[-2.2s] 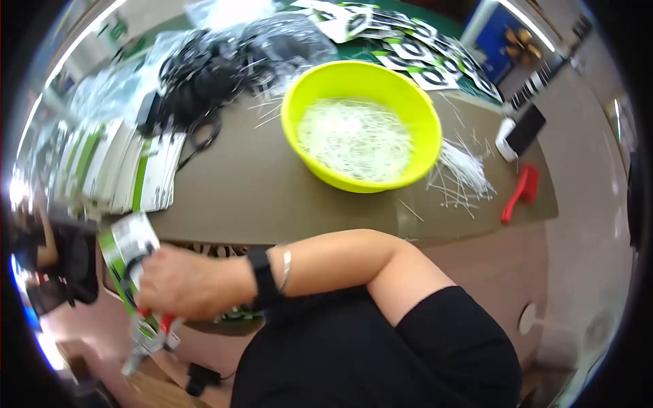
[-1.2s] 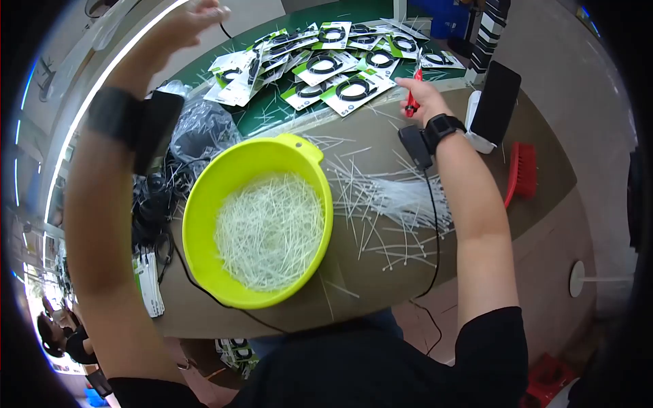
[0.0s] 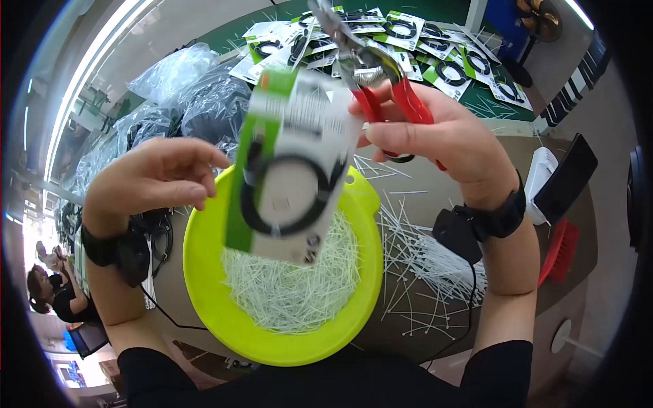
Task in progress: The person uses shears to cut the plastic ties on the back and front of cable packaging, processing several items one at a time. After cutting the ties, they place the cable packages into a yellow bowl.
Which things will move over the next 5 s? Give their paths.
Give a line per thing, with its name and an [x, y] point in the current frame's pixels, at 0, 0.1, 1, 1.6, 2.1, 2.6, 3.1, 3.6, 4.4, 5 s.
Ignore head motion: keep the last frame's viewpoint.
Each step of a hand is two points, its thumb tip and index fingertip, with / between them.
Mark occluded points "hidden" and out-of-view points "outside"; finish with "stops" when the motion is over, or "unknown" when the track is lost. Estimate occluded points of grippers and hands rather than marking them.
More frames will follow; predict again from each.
red-handled shears: [372, 71] [381, 66] [402, 63] [354, 46] [345, 42] [374, 47] [415, 24] [276, 348] [252, 350] [245, 348]
green and white cable package: [291, 168] [258, 209] [258, 209] [258, 209] [258, 209] [258, 209] [258, 209] hidden hidden hidden
green and white cable package: hidden hidden [353, 59] [206, 244] stops
green and white cable package: hidden hidden hidden hidden [309, 57] [324, 47] [287, 65] [191, 270] [175, 321] [184, 325]
green and white cable package: hidden hidden hidden hidden hidden hidden outside [338, 195] stops
green and white cable package: hidden hidden hidden hidden hidden hidden outside [288, 248] stops
left hand: [201, 181]/[223, 161] [182, 169]/[196, 155] [266, 92]/[267, 90] [228, 91]/[240, 95] [235, 102]/[248, 106] [212, 104]/[227, 107] [199, 223]/[217, 184] [172, 286]/[173, 255] [154, 313]/[211, 321] [162, 319]/[222, 328]
right hand: [376, 120]/[363, 99] [378, 110]/[370, 95] [392, 55]/[398, 57] [333, 72]/[338, 57] [326, 53]/[343, 48] [348, 56]/[362, 45] [356, 73]/[371, 44] [276, 384]/[274, 344] [299, 369]/[258, 352] [284, 371]/[250, 349]

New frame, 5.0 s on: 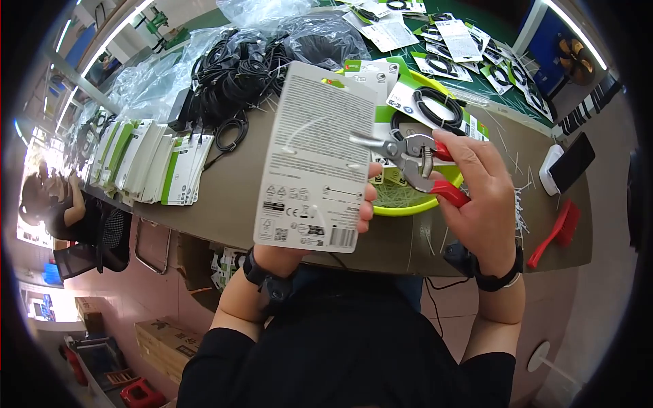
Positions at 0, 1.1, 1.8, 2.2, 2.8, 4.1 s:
red-handled shears: [413, 158] [376, 189] [426, 164] [383, 184] [395, 176] [445, 113]
green and white cable package: [316, 157] [296, 154] [301, 136] [289, 133] [281, 133] [254, 177]
green and white cable package: [437, 109] [437, 109] [437, 109] [437, 109] [437, 109] [424, 101]
left hand: [283, 151]/[365, 161] [286, 148]/[344, 136] [276, 143]/[293, 125] [290, 149]/[292, 127] [285, 144]/[290, 119] [235, 182]/[241, 166]
right hand: [436, 189]/[435, 143] [419, 191]/[407, 153] [447, 189]/[446, 144] [422, 197]/[413, 158] [410, 205]/[403, 168] [455, 137]/[465, 103]

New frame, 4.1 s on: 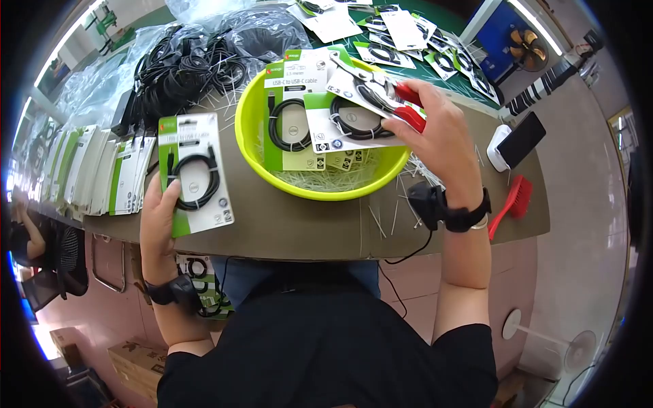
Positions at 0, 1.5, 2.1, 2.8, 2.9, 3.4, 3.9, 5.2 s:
red-handled shears: [386, 94] [353, 146] [361, 119] [340, 148] [329, 152] [354, 137] [383, 101] [306, 148]
green and white cable package: [195, 173] [178, 181] stops
green and white cable package: [365, 87] [260, 152] [281, 160] [280, 162] [285, 163] [288, 154] [286, 135] [236, 138]
left hand: [177, 182]/[182, 164] [229, 154]/[245, 135] [254, 170]/[269, 149] [260, 166]/[277, 145] [267, 167]/[284, 146] [273, 175]/[286, 147] [222, 131]/[241, 90] [211, 151]/[220, 129]
right hand: [397, 117]/[407, 83] [390, 156]/[383, 115] [399, 134]/[389, 93] [379, 148]/[364, 113] [371, 151]/[355, 117] [356, 165]/[354, 128] [341, 155]/[334, 113] [319, 153]/[320, 125]

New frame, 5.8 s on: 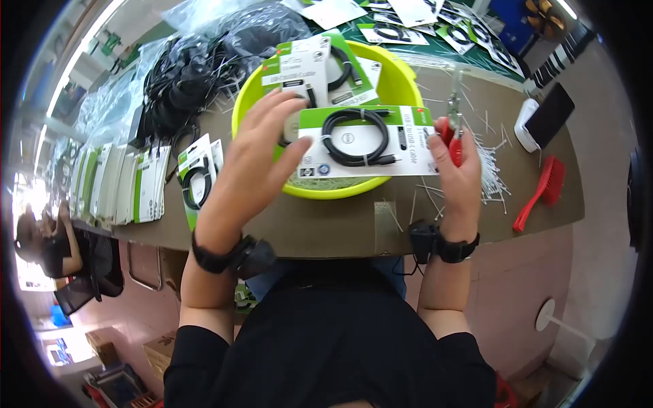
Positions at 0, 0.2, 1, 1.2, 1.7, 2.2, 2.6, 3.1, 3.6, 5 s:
red-handled shears: [454, 117] [466, 130] [360, 163] [351, 164] [373, 145] [324, 154] [355, 139] [321, 176] [354, 160] [381, 116]
green and white cable package: [365, 141] [375, 144] [251, 145] [254, 149] [258, 151] [281, 154] [257, 151] [250, 149] [231, 135] [185, 171]
left hand: [297, 142]/[292, 99] [349, 124]/[354, 95] [225, 143]/[300, 144] [226, 156]/[295, 152] [231, 144]/[305, 149] [253, 153]/[324, 160] [245, 147]/[311, 147] [227, 147]/[292, 131] [217, 146]/[233, 123] [175, 179]/[170, 164]
right hand: [433, 138]/[441, 122] [446, 147]/[451, 128] [391, 189]/[394, 139] [385, 190]/[385, 141] [385, 178]/[385, 134] [372, 164]/[357, 119] [377, 161]/[372, 113] [364, 187]/[347, 148] [399, 176]/[385, 130] [367, 143]/[379, 104]

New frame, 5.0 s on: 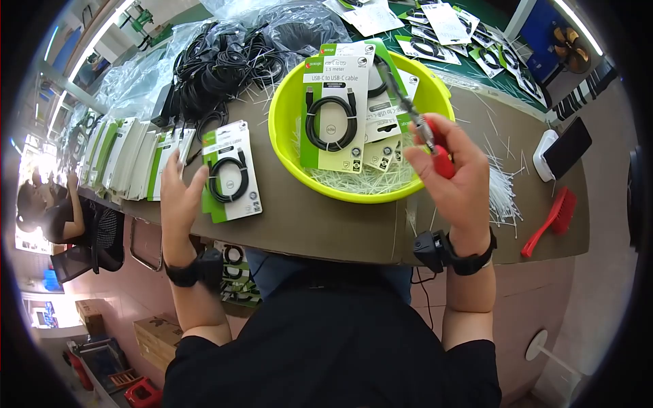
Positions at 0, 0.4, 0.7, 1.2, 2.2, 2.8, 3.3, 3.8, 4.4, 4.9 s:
red-handled shears: [423, 131] [434, 136] [452, 136] [397, 163] [381, 147] [392, 134] [352, 181] [400, 164] [371, 168] [308, 165]
green and white cable package: [333, 114] [333, 114] [300, 61] [290, 137] [311, 147] [309, 152] [289, 149] [283, 121] [276, 115] [286, 128]
left hand: [203, 162]/[198, 146] [307, 114]/[291, 98] [291, 82]/[274, 66] [253, 134]/[333, 146] [277, 135]/[358, 164] [292, 142]/[360, 165] [275, 140]/[335, 136] [258, 131]/[272, 111] [280, 144]/[274, 118] [267, 153]/[272, 125]
right hand: [407, 155]/[422, 118] [414, 162]/[428, 124] [429, 161]/[444, 128] [425, 181]/[429, 141] [416, 163]/[414, 123] [407, 169]/[404, 125] [395, 185]/[384, 149] [426, 189]/[421, 139] [417, 181]/[403, 144] [355, 172]/[348, 143]

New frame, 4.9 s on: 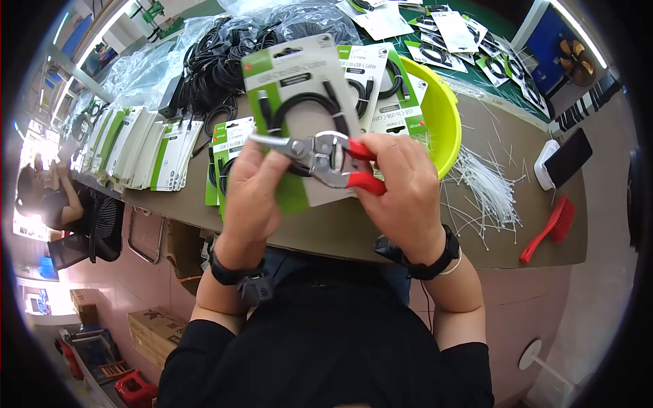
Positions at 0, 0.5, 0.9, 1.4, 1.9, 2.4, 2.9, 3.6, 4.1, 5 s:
red-handled shears: [321, 158] [438, 136] [458, 148] [409, 158] [393, 163] [398, 144] [368, 149] [362, 174] [417, 156] [317, 175]
green and white cable package: [364, 87] [364, 87] [369, 94] [307, 119] [307, 132] [320, 137] [328, 145] [298, 144] [302, 119] [315, 109]
green and white cable package: [304, 120] [237, 131] stops
left hand: [282, 144]/[288, 118] [309, 107]/[302, 78] [337, 88]/[321, 69] [280, 115]/[345, 128] [272, 126]/[343, 140] [284, 129]/[358, 142] [292, 139]/[360, 153] [301, 142]/[340, 134] [276, 120]/[295, 104] [298, 132]/[308, 114]
right hand: [366, 168]/[363, 138] [426, 154]/[443, 124] [443, 166]/[460, 136] [435, 179]/[444, 139] [425, 178]/[428, 143] [430, 158]/[436, 120] [410, 162]/[403, 121] [407, 175]/[396, 141] [438, 180]/[436, 138] [370, 179]/[362, 148]

